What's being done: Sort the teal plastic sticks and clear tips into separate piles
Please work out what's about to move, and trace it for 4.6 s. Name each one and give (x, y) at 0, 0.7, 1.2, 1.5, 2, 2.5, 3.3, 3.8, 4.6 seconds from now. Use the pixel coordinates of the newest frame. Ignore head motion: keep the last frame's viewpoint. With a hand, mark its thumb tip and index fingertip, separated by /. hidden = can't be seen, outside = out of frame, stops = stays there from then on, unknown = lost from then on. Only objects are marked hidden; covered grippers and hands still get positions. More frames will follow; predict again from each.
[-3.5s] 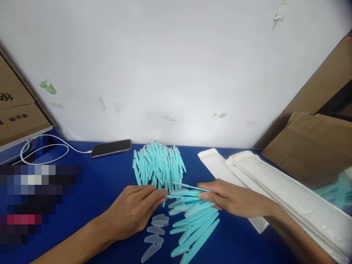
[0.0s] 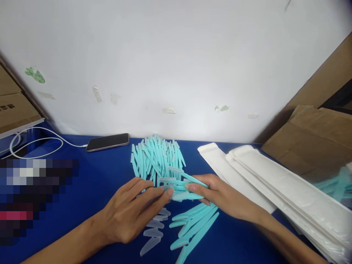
first bunch of teal plastic sticks: (186, 188) (189, 187) (199, 169) (193, 176) (184, 190) (183, 191) (181, 192) (180, 196) (198, 172)
clear plastic tip: hidden hidden hidden hidden hidden hidden hidden (165, 189) (154, 203)
left hand: (155, 199)/(172, 193) (152, 204)/(173, 198) (152, 200)/(165, 197) (156, 211)/(158, 207) (162, 209)/(171, 202) (162, 204)/(172, 199) (162, 189)/(170, 175) (171, 193)/(176, 190) (159, 207)/(162, 207)
right hand: (190, 186)/(197, 200) (190, 188)/(204, 202) (205, 167)/(218, 184) (198, 174)/(210, 191) (186, 191)/(200, 208) unknown

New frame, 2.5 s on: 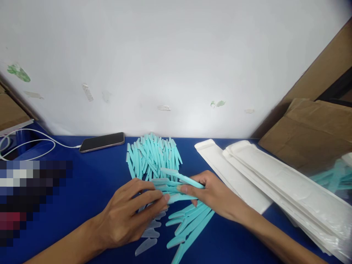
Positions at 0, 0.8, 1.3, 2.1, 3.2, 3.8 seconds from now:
first bunch of teal plastic sticks: (178, 190) (176, 191) (175, 195) (194, 170) (179, 194) (198, 163)
clear plastic tip: hidden hidden (159, 189) (149, 203) hidden hidden
left hand: (157, 204)/(167, 199) (156, 189)/(165, 174) (165, 193)/(171, 189) (153, 208)/(157, 207) (157, 182)/(165, 182) (146, 170)/(155, 175)

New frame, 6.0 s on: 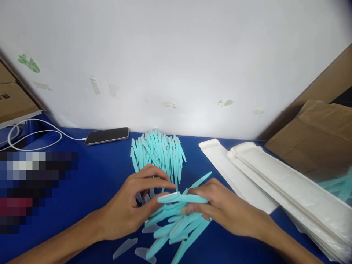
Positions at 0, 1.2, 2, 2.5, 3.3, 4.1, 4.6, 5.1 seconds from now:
first bunch of teal plastic sticks: hidden (193, 185) (194, 188) (195, 194) (204, 207) stops
second bunch of teal plastic sticks: hidden hidden hidden hidden hidden (190, 156) (195, 137) (193, 123)
single teal plastic stick: hidden hidden hidden hidden hidden (188, 175) (187, 166) (158, 170)
left hand: (165, 195)/(176, 191) (147, 178)/(140, 190) (150, 202)/(147, 209) (153, 199)/(149, 208) (142, 172)/(142, 178) (140, 170)/(139, 176) (139, 170)/(139, 178) (160, 175)/(157, 182)

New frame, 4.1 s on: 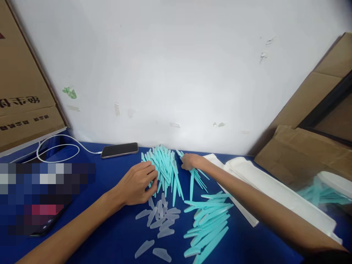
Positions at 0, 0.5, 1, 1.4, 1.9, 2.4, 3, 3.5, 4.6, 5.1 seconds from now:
second bunch of teal plastic sticks: (193, 169) (197, 152) (199, 142) (189, 156) (173, 167) (205, 156) (203, 156) (197, 158) (183, 201) (193, 200)
single teal plastic stick: (192, 186) (191, 177) (174, 177) (170, 160) hidden hidden hidden hidden hidden hidden
left hand: (156, 178)/(154, 184) (156, 179)/(155, 185) (174, 182)/(170, 189) (168, 174)/(164, 190) (170, 189)/(160, 206) (160, 188)/(152, 204) (164, 193)/(157, 208) (164, 194)/(158, 210) (183, 211)/(177, 197) (176, 202)/(184, 188)
right hand: (177, 165)/(179, 162) (189, 144)/(190, 145) (195, 133)/(197, 140) (189, 141)/(188, 149) (168, 156)/(167, 164) (192, 150)/(199, 157) (194, 151)/(199, 159) (188, 155)/(195, 163) (184, 212)/(184, 201) (203, 199)/(197, 200)

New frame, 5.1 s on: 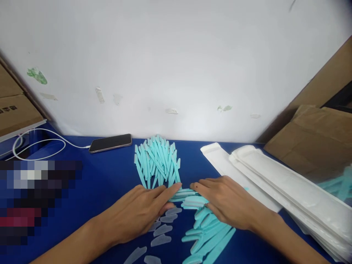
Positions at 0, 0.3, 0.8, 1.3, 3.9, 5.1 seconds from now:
second bunch of teal plastic sticks: (193, 198) (194, 199) (197, 199) (195, 203) (204, 190) (190, 199)
left hand: (169, 206)/(181, 187) (162, 204)/(163, 209) (152, 229)/(162, 228) (171, 214)/(176, 194) (169, 212)/(178, 212) (180, 196)/(171, 218)

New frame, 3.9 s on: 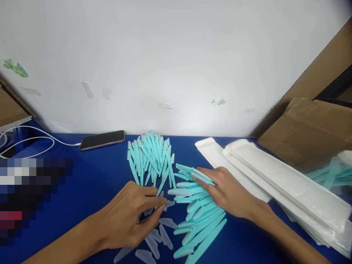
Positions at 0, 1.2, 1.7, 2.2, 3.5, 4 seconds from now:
second bunch of teal plastic sticks: (195, 183) (182, 192) (205, 161) (190, 183) (183, 203) (185, 205)
left hand: (160, 206)/(169, 206) (170, 190)/(162, 212) (155, 179)/(157, 179) unknown
right hand: (196, 179)/(202, 189) (198, 192)/(183, 189) (204, 162)/(205, 161) (191, 179)/(193, 182) (186, 196)/(184, 200) (186, 202)/(186, 201)

